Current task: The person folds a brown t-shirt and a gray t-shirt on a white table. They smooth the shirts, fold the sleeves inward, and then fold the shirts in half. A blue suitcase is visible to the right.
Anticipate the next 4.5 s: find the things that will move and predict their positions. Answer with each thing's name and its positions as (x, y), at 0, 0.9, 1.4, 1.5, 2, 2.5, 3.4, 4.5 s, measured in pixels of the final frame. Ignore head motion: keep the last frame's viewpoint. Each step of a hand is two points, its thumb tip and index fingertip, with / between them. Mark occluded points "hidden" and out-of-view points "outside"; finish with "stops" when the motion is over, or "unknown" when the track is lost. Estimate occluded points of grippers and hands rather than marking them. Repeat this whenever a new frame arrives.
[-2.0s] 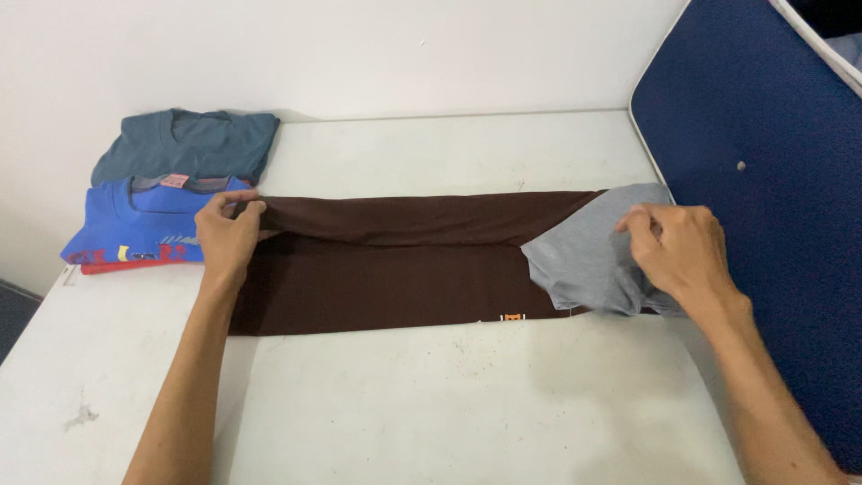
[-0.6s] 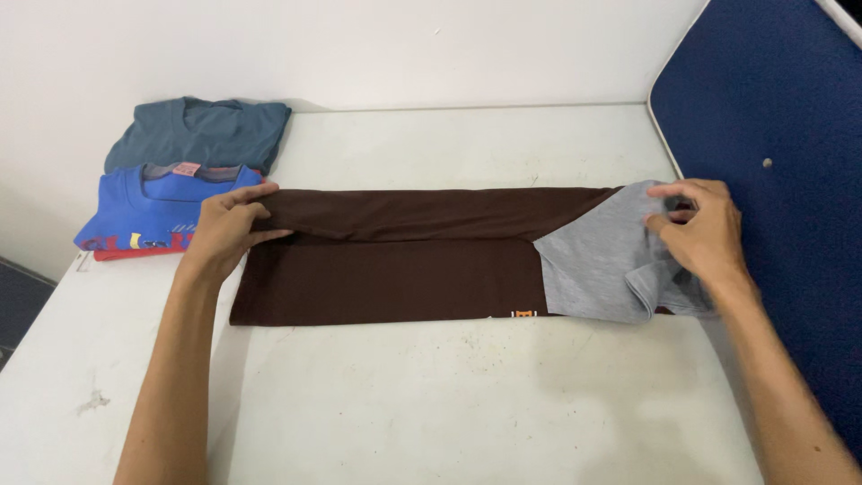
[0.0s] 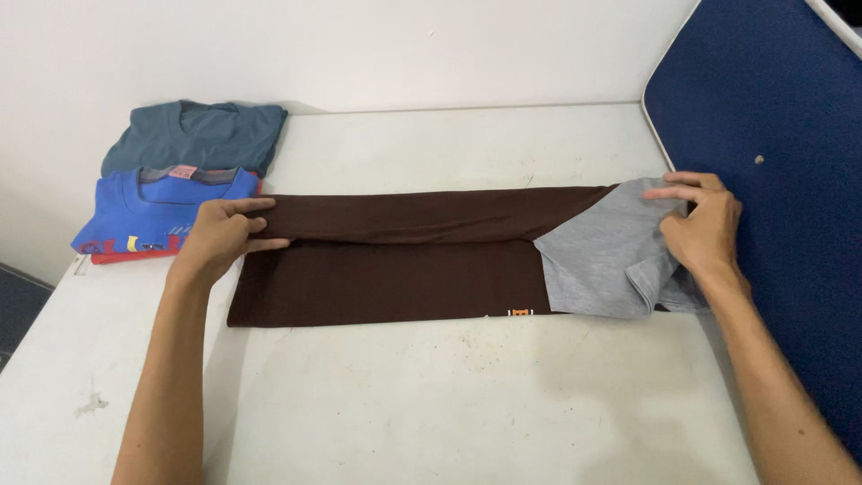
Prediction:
left hand: (260, 224)/(271, 209) (289, 196)/(293, 193) (418, 231)/(404, 197) (396, 226)/(381, 194) (370, 232)/(347, 200) (387, 227)/(386, 198) (577, 221)/(594, 184) (530, 232)/(523, 205)
right hand: (679, 226)/(645, 198) (589, 216)/(582, 204) (483, 246)/(474, 211) (483, 244)/(474, 211) (471, 239)/(468, 211) (537, 221)/(543, 199) (632, 210)/(628, 186) (594, 213)/(595, 192)

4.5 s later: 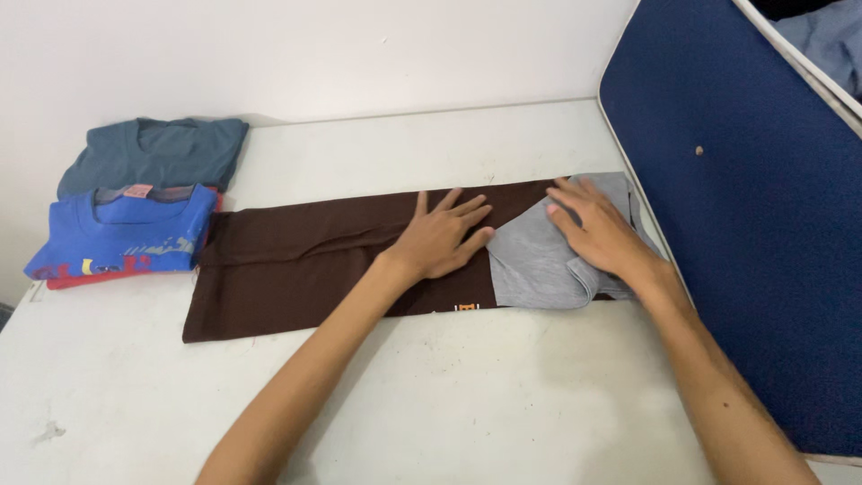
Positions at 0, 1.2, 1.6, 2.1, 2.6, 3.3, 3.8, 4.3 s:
left hand: (490, 234)/(484, 207) (505, 308)/(511, 282) (515, 262)/(512, 262) (519, 236)/(504, 231) (516, 259)/(496, 242) (504, 203)/(489, 187) (496, 217)/(500, 191) (495, 207)/(505, 189)
right hand: (551, 211)/(554, 190) (603, 289)/(579, 278) (555, 296)/(559, 280) (566, 254)/(580, 236) (533, 305)/(552, 263) (604, 200)/(612, 180) (601, 192)/(591, 187) (606, 182)/(592, 171)

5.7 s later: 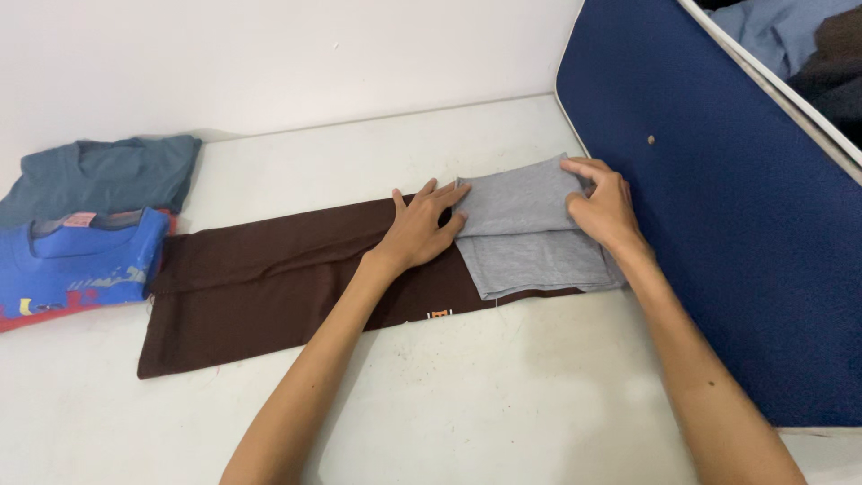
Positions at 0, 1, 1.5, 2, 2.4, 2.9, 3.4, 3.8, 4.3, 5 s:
brown t-shirt with gray sleeves: (396, 259) (398, 260) (401, 261) (401, 261) (401, 261) (404, 271) (403, 269) (400, 270) (400, 269) (412, 265)
left hand: (461, 217)/(464, 187) (466, 218)/(470, 192) (470, 232)/(472, 194) (482, 235)/(474, 194) (371, 259)/(366, 224) (325, 273)/(323, 271) (324, 272)/(320, 269) (330, 277)/(331, 266) (412, 254)/(405, 250) (330, 257)/(318, 243)
right hand: (576, 202)/(561, 165) (560, 206)/(552, 181) (511, 224)/(514, 193) (507, 226)/(505, 197) (516, 230)/(516, 197) (455, 253)/(451, 245) (454, 251)/(447, 243) (448, 249)/(444, 244) (469, 249)/(464, 239) (461, 231)/(463, 215)

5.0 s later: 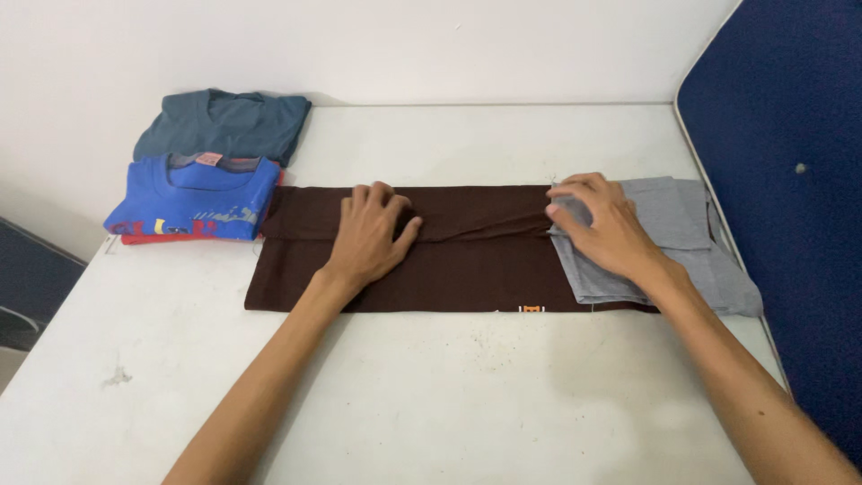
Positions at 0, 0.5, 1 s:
left hand: (417, 224)/(405, 209) (346, 205)/(319, 183) (343, 208)/(301, 181)
right hand: (553, 218)/(555, 202) (559, 220)/(572, 185) (566, 218)/(585, 179)

